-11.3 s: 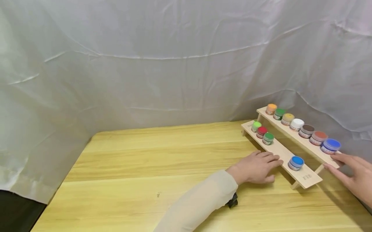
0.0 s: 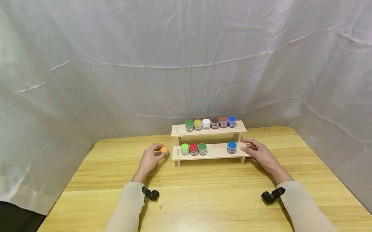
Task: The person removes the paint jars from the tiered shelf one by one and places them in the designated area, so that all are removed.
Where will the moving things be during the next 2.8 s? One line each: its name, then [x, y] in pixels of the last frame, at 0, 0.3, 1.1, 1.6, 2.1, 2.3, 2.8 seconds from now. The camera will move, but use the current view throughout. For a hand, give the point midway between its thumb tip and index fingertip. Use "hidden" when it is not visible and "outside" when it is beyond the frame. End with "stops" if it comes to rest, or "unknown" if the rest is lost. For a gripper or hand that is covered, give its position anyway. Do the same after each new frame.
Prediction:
left hand: [167, 150] [168, 152] [170, 153] [166, 146] [174, 133] [181, 129] [190, 124]

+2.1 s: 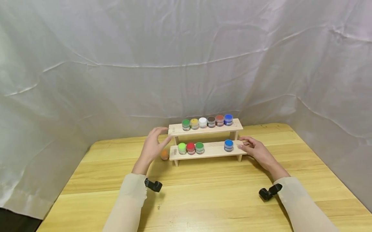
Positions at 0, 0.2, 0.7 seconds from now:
left hand: [171, 133] [177, 129] [186, 124]

